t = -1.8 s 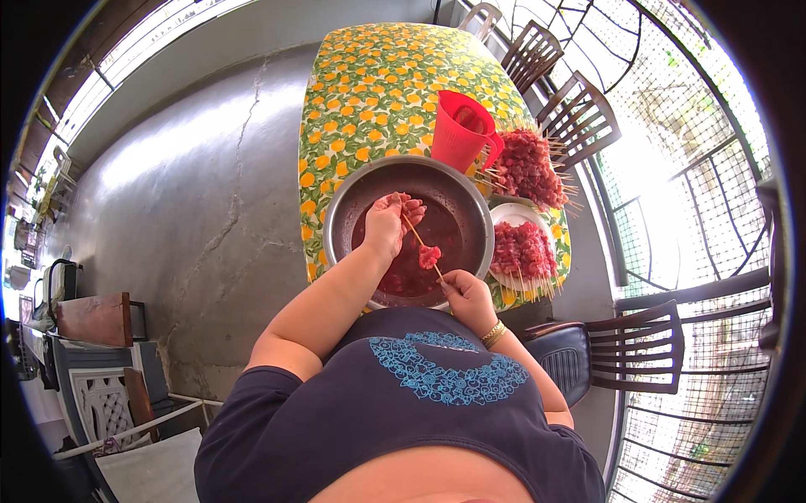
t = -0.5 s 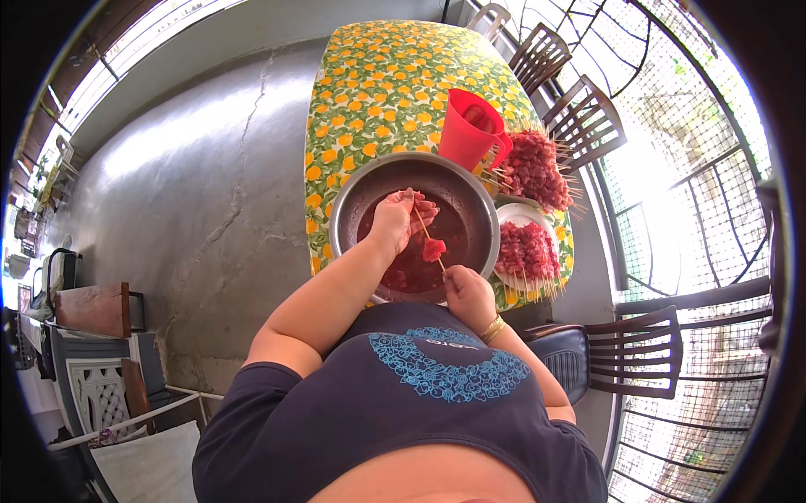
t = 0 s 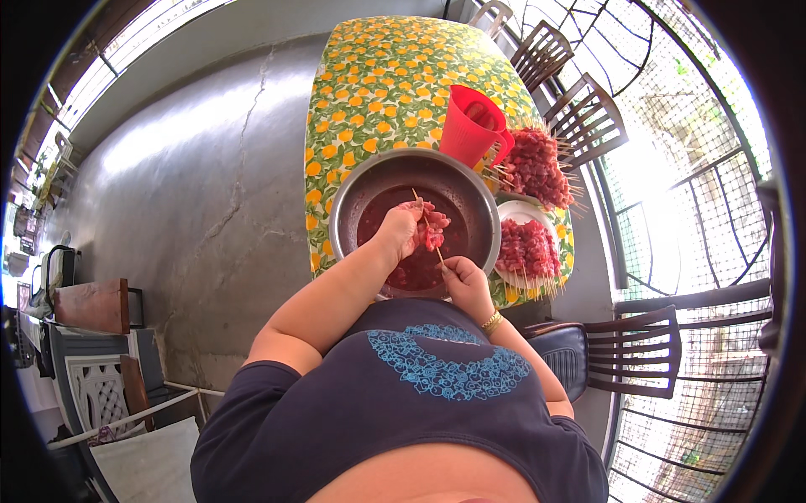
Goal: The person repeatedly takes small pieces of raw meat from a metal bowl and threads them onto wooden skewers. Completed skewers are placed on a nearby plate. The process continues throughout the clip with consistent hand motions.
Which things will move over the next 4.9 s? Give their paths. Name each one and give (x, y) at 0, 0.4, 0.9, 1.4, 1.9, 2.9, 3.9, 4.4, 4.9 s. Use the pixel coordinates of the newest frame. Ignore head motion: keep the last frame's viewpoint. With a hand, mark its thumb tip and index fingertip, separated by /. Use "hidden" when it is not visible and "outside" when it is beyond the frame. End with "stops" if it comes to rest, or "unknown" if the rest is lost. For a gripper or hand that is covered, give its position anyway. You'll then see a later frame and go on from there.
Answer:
wooden skewer with raw meat: (431, 233) (436, 221) (459, 233) (458, 238) (446, 235) (454, 237) stops
small piece of raw meat: (423, 211) (435, 219) (457, 229) (456, 233) (443, 229) hidden hidden hidden hidden
small piece of raw meat: hidden hidden hidden hidden hidden (411, 192) (422, 197) (430, 195) (444, 205)
left hand: (418, 198)/(428, 205) (430, 200)/(441, 209) (417, 212)/(418, 201) (405, 262)/(410, 256) (385, 270)/(393, 257) (415, 189)/(420, 188) (417, 191)/(428, 191) (417, 180)/(435, 189) (436, 193)/(447, 200)
right hand: (443, 269)/(442, 269) (447, 258)/(450, 257) (468, 271)/(469, 270) (466, 274)/(466, 273) (460, 269)/(460, 268) (476, 265)/(476, 264) stops

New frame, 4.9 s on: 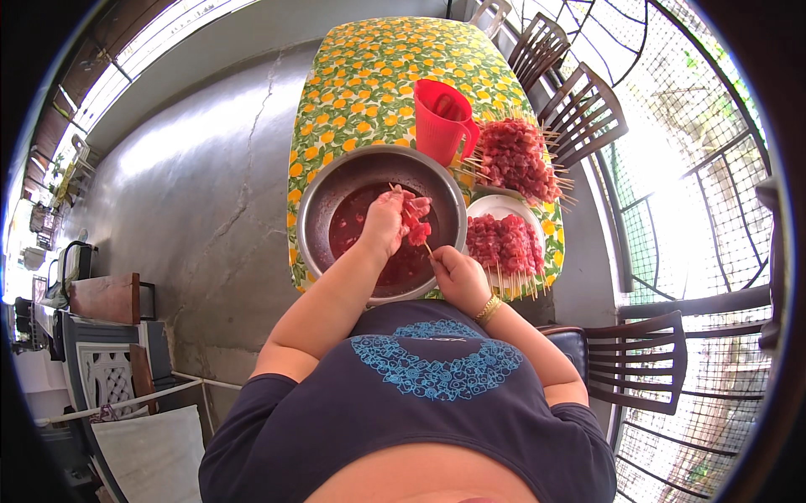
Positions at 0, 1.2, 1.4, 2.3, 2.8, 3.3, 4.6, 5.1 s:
wooden skewer with raw meat: (416, 229) (437, 225) (432, 226) (398, 230) (401, 230) (407, 227) (414, 217) (412, 215)
small piece of raw meat: (405, 200) (433, 216) (427, 217) (393, 224) (394, 223) (402, 218) (408, 209) (405, 206)
strip of raw meat: hidden hidden (392, 228) (367, 194) (368, 188) (373, 182) (385, 174) (387, 175)
left hand: (397, 188)/(409, 194) (406, 258)/(415, 255) (397, 230)/(403, 226) (367, 188)/(373, 189) (365, 177)/(371, 180) (366, 173)/(368, 173) (370, 160)/(385, 162) (372, 160)/(387, 165)
right hand: (435, 261)/(436, 259) (455, 261)/(455, 258) (451, 262)/(451, 260) (425, 265)/(427, 264) (426, 264)/(429, 263) (432, 263)/(434, 261) (438, 257)/(437, 254) (438, 256)/(438, 253)

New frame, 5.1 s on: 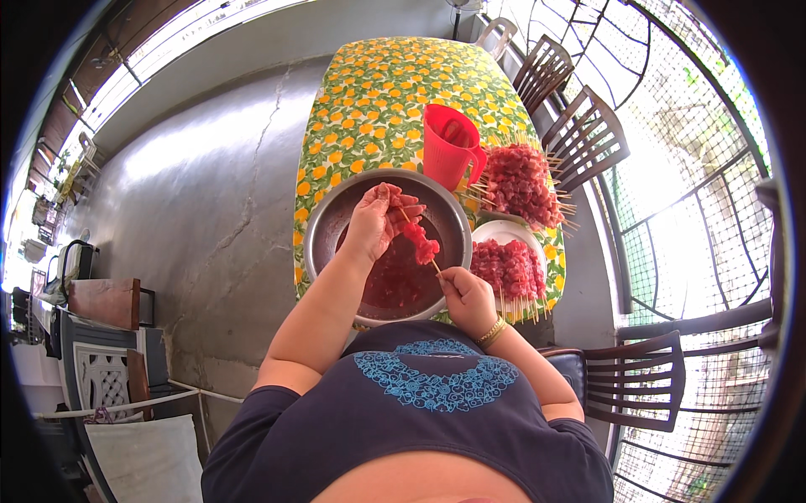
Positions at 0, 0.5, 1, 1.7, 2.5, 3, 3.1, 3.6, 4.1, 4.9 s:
strip of raw meat: (395, 200) (392, 198) (399, 204) (402, 213) (411, 228) (410, 222) (410, 222) (411, 223) (416, 217) (414, 215)
left hand: (382, 185)/(397, 190) (387, 188)/(399, 196) (392, 193)/(406, 197) (386, 194)/(403, 204) (398, 209)/(413, 218) (419, 221)/(423, 217) (419, 222)/(423, 218) (422, 226)/(426, 222) (425, 228)/(431, 224) (421, 212)/(429, 216)

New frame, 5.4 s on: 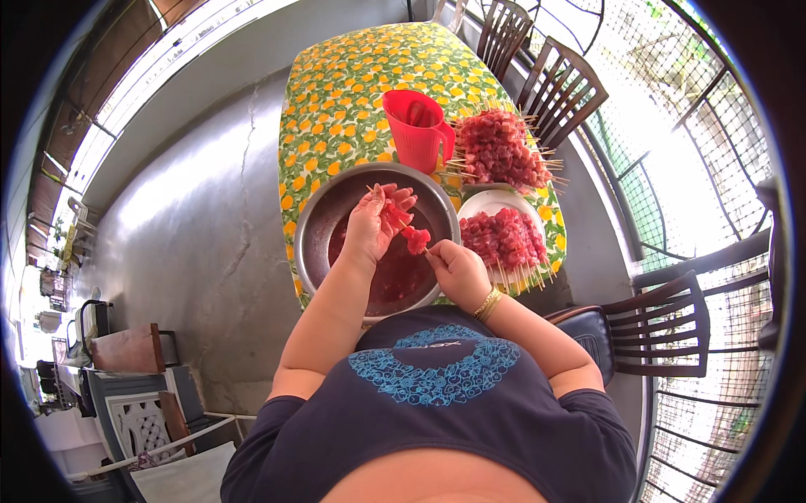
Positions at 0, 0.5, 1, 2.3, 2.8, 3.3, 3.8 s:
wooden skewer with raw meat: (404, 226) (402, 225) (402, 230) (398, 224) (407, 216) (397, 213) (395, 207)
left hand: (377, 187)/(392, 188) (386, 195)/(397, 195) (372, 192)/(386, 200) (387, 195)/(399, 200) (407, 208)/(415, 204) stops
right hand: (431, 257)/(435, 256) (427, 256)/(431, 258) (428, 260)/(429, 260) (425, 256)/(433, 257) (434, 251)/(444, 255) (426, 248)/(433, 250) (421, 244)/(430, 247)

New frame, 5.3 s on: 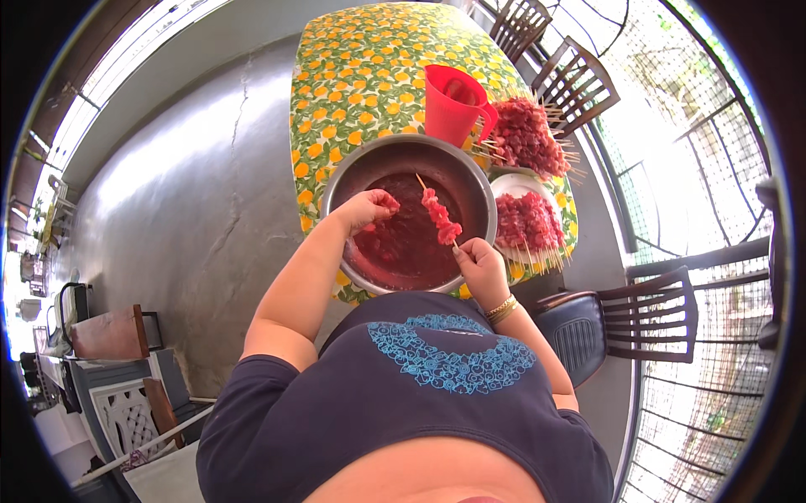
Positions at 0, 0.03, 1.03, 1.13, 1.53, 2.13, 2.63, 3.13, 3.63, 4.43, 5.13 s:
wooden skewer with raw meat: (438, 215) (437, 216) (417, 209) (417, 208) (419, 209) (423, 208) (425, 206) (421, 205) (421, 205) (460, 211) (427, 202)
strip of raw meat: (432, 204) (429, 204) (406, 195) (406, 196) (408, 197) (410, 196) (412, 192) (409, 190) hidden hidden hidden
small piece of raw meat: (388, 204) (386, 202) (389, 181) (389, 180) (389, 177) (389, 175) (386, 164) (393, 167) (406, 179) (451, 191) (413, 181)
left hand: (394, 213)/(396, 209) (391, 208)/(394, 205) (383, 168)/(392, 172) (381, 167)/(390, 170) (380, 164)/(388, 166) (381, 160)/(389, 160) (387, 161)/(392, 157) (381, 156)/(391, 157) (393, 163)/(407, 166) (444, 238)/(450, 224) (385, 203)/(390, 187)
right hand: (457, 251)/(461, 257) (455, 251)/(460, 257) (447, 246)/(453, 248) (447, 247)/(453, 249) (449, 246)/(455, 248) (454, 244)/(459, 246) (454, 244)/(460, 246) (452, 244)/(457, 245) (449, 242)/(454, 244) (479, 251)/(483, 257) (452, 237)/(458, 243)

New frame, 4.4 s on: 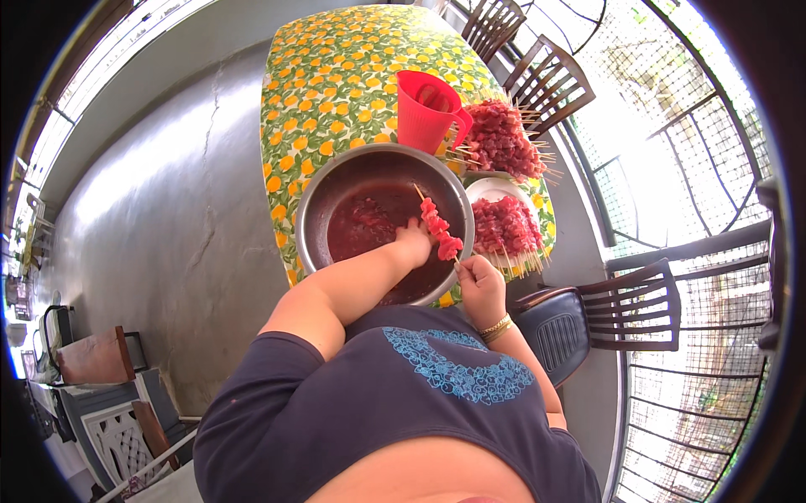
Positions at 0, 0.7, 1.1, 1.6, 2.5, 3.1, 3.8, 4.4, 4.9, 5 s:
wooden skewer with raw meat: (437, 226) (403, 219) (404, 233) (403, 235) (404, 231) (409, 229) (394, 235) (389, 233) stops
small piece of raw meat: (427, 206) (388, 199) (388, 214) (388, 216) (389, 214) (397, 211) (379, 216) (374, 217) (378, 213) (380, 214)
small piece of raw meat: hidden (359, 218) (354, 199) (356, 210) hidden hidden hidden hidden hidden hidden
left hand: (421, 250)/(427, 235) (360, 221)/(364, 203) (359, 208)/(354, 185) (351, 208)/(361, 179) (376, 277)/(380, 250) (365, 199)/(367, 197) (354, 194)/(357, 187) (348, 181)/(352, 181) (355, 181)/(359, 181) (354, 182)/(359, 181)
right hand: (458, 266)/(463, 271) (430, 253)/(436, 259) (433, 263)/(439, 267) (433, 266)/(440, 269) (432, 262)/(439, 266) (436, 262)/(442, 267) (425, 266)/(431, 269) stops

